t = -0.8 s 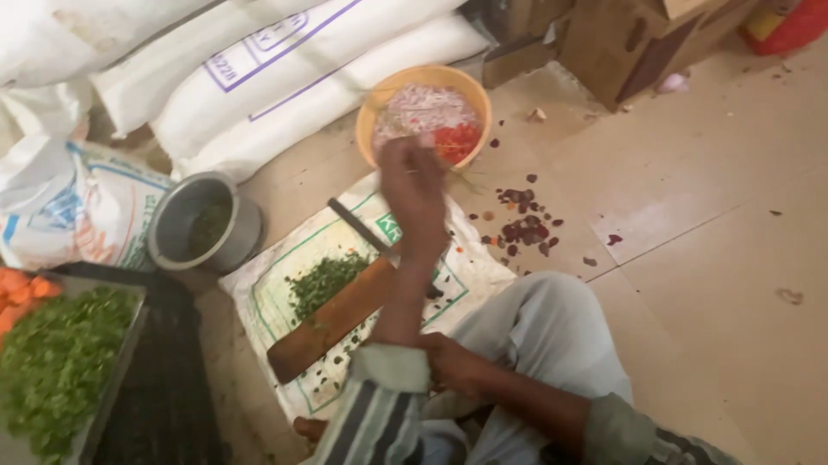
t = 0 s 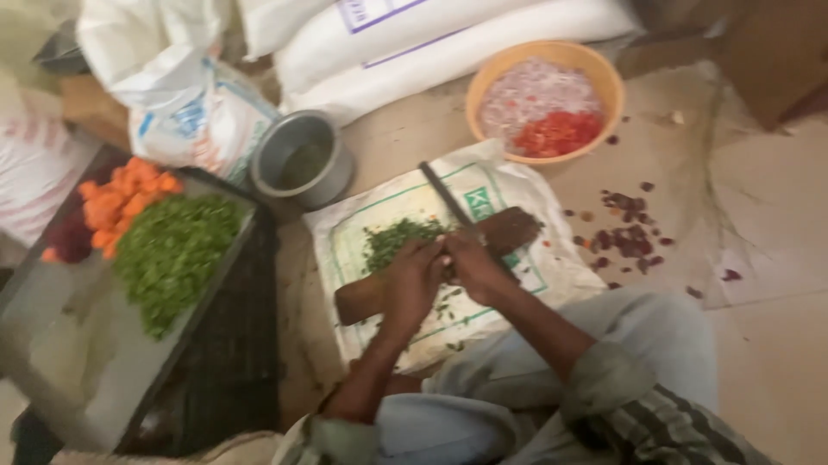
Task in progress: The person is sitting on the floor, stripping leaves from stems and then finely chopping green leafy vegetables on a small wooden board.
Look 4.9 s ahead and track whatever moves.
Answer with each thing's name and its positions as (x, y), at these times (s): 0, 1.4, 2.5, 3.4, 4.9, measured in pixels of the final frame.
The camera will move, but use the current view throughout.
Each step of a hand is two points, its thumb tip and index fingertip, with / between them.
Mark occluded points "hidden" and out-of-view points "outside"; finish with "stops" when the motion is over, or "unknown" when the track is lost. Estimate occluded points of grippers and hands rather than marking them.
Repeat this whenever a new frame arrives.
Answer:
long knife with dark handle: (461, 216) (461, 216) (465, 250) (440, 265) (430, 261)
handful of green leaves: (442, 258) hidden (407, 244) (417, 246) (414, 237)
left hand: (446, 262)/(446, 246) (437, 267)/(436, 255) (418, 262)/(418, 261) (418, 258)/(420, 259) (411, 254)/(412, 258)
right hand: (450, 239)/(440, 248) (444, 251)/(438, 256) (464, 270)/(473, 260) (442, 284)/(454, 272) (435, 285)/(447, 282)

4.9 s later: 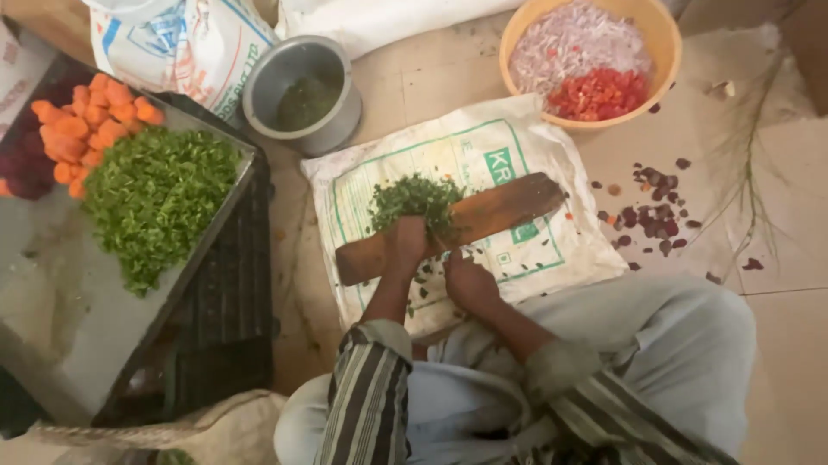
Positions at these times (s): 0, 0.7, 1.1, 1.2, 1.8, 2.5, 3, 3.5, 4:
long knife with dark handle: (442, 243) (438, 245) (434, 247) (434, 245) (433, 201) (463, 205) (483, 229) (465, 219) (464, 219)
narrow wooden cutting board: (452, 226) (452, 226) (452, 226) (452, 226) (452, 226) (452, 226) (454, 249) stops
handful of green leaves: (427, 216) (429, 220) (427, 219) (426, 217) (411, 226) (418, 219) stops
left hand: (421, 232)/(421, 236) (419, 233)/(419, 234) (414, 230)/(414, 235) (414, 231)/(414, 234) (407, 232)/(398, 224) (392, 236)/(368, 215) (394, 299)/(376, 273) (407, 233)/(409, 227) (400, 230)/(403, 231)
right hand: (446, 269)/(458, 266) (443, 266)/(453, 263) (439, 272)/(453, 268) (438, 274)/(452, 269) (451, 247)/(460, 249) (475, 260)/(486, 264) (483, 262)/(495, 250) (482, 267)/(495, 250) (475, 268)/(486, 249)

